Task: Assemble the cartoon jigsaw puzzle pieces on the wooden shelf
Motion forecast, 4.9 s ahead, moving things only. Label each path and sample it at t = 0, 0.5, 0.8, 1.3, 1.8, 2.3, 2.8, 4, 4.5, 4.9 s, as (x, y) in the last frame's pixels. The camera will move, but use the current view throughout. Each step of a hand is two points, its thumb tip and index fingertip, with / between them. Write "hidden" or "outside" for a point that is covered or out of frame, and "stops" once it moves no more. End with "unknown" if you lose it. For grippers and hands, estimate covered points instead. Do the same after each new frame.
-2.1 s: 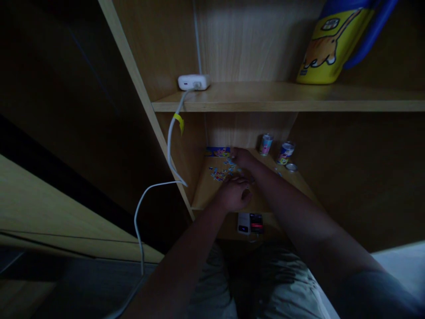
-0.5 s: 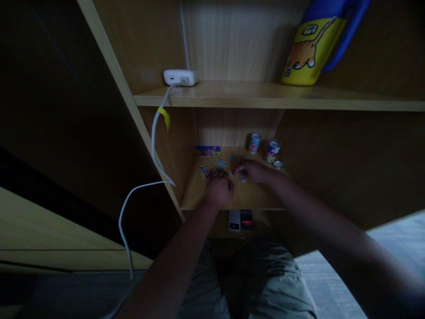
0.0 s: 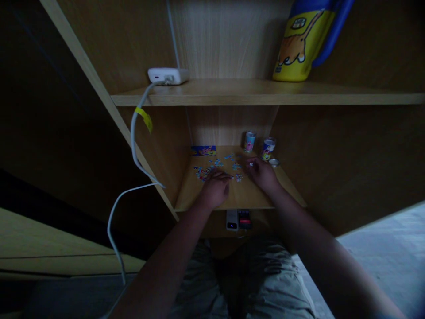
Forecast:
small blue puzzle piece: hidden hidden hidden hidden hidden hidden hidden (249, 178) (246, 180) (242, 184)
right hand: (247, 166)/(246, 164) (247, 174)/(246, 174) (236, 189)/(242, 184) (238, 187)/(238, 185) (239, 184)/(242, 183) (240, 183)/(241, 182) (241, 182)/(240, 182) (258, 176)/(254, 177) (253, 177)/(248, 178) (248, 181)/(243, 183)

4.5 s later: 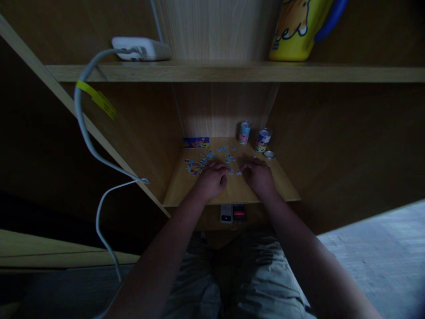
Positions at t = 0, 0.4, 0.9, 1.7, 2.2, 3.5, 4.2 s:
small blue puzzle piece: (239, 174) (236, 177) (233, 179) (230, 177) hidden hidden hidden
right hand: (247, 171)/(241, 171) (241, 175)/(236, 177) (241, 175)/(235, 179) (231, 180)/(234, 179) stops

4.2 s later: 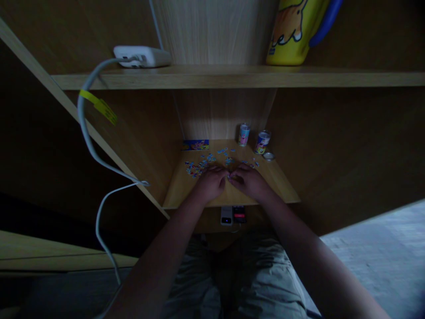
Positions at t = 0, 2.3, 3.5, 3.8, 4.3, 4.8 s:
left hand: (223, 178)/(231, 178) (212, 172)/(210, 173) (225, 176)/(222, 185) stops

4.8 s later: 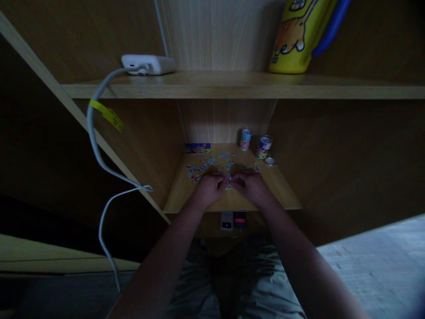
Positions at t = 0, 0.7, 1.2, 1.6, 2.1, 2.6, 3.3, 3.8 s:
right hand: (232, 184)/(232, 182) (233, 182)/(232, 182) (234, 172)/(233, 174) (231, 174)/(233, 172) (228, 175)/(231, 171) (226, 177)/(230, 173) (233, 176)/(229, 177) (232, 184)/(230, 184)

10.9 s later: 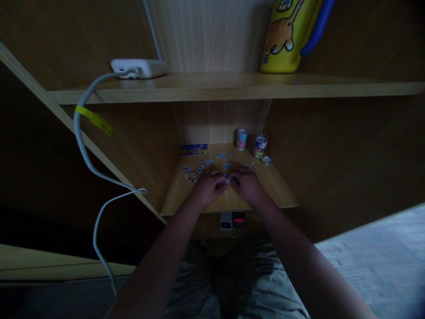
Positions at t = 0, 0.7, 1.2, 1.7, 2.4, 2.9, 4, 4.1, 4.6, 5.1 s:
small blue and white puzzle piece: hidden hidden hidden (238, 179) (237, 180) (231, 187) stops
left hand: (227, 186)/(227, 184) (226, 186)/(227, 184) (221, 183)/(225, 185) (223, 183)/(231, 181) (220, 182)/(230, 182) (224, 183)/(229, 184) (223, 183)/(229, 185) (223, 183)/(229, 186) (223, 183)/(229, 185) (211, 182)/(221, 177)
right hand: (232, 180)/(229, 180) (231, 180)/(228, 180) (231, 180)/(227, 180) (250, 173)/(247, 168) (238, 181)/(238, 181) (233, 189)/(233, 188) (229, 190)/(228, 189) (227, 189)/(226, 190) (238, 180)/(232, 180) (255, 176)/(251, 171)

